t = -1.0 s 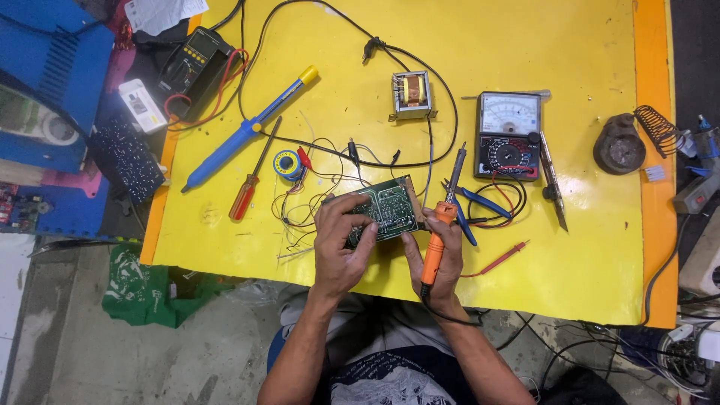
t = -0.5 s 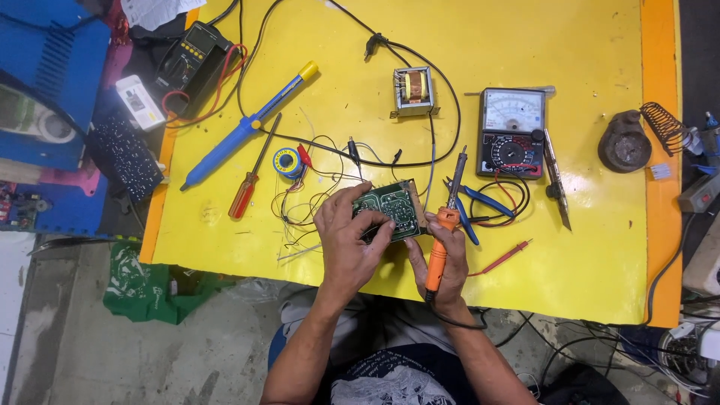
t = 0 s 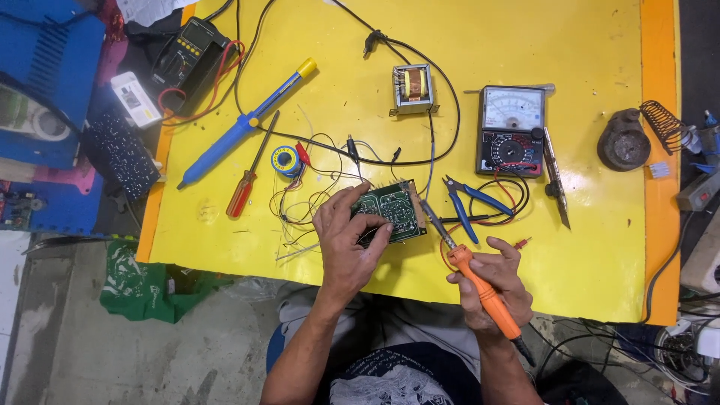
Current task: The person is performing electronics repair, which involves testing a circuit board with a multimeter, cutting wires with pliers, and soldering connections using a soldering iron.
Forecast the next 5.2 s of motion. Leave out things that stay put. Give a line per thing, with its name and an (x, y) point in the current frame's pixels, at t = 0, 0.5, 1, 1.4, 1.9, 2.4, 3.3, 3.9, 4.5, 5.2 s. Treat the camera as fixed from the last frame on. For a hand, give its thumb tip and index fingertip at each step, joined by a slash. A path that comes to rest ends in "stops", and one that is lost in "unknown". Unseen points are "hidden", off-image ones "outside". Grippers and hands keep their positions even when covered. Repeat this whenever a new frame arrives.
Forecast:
orange soldering iron: (467, 268) (461, 284) (459, 284) (458, 284) (459, 284) (464, 252) (434, 208) (435, 209) (435, 210) (477, 257)
right hand: (465, 276)/(474, 268) (465, 287)/(468, 281) (462, 288)/(466, 281) (461, 288)/(465, 282) (464, 288)/(465, 281) (443, 263)/(450, 252) (410, 223)/(424, 205) (411, 224)/(424, 208) (411, 224)/(425, 208) (481, 272)/(474, 263)

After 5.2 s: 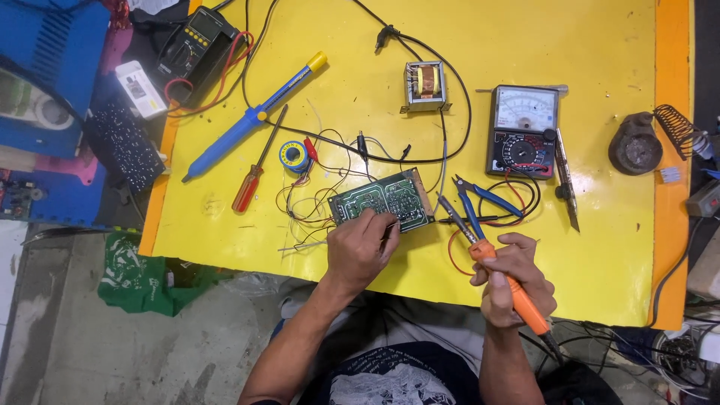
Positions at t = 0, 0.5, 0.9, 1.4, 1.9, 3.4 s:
orange soldering iron: (488, 259) (469, 269) (468, 268) (469, 268) (470, 268) (429, 203)
right hand: (493, 273)/(485, 264) (473, 278)/(461, 270) (472, 277)/(461, 270) (475, 276)/(464, 269) (475, 276)/(464, 268) (415, 213)/(419, 199)

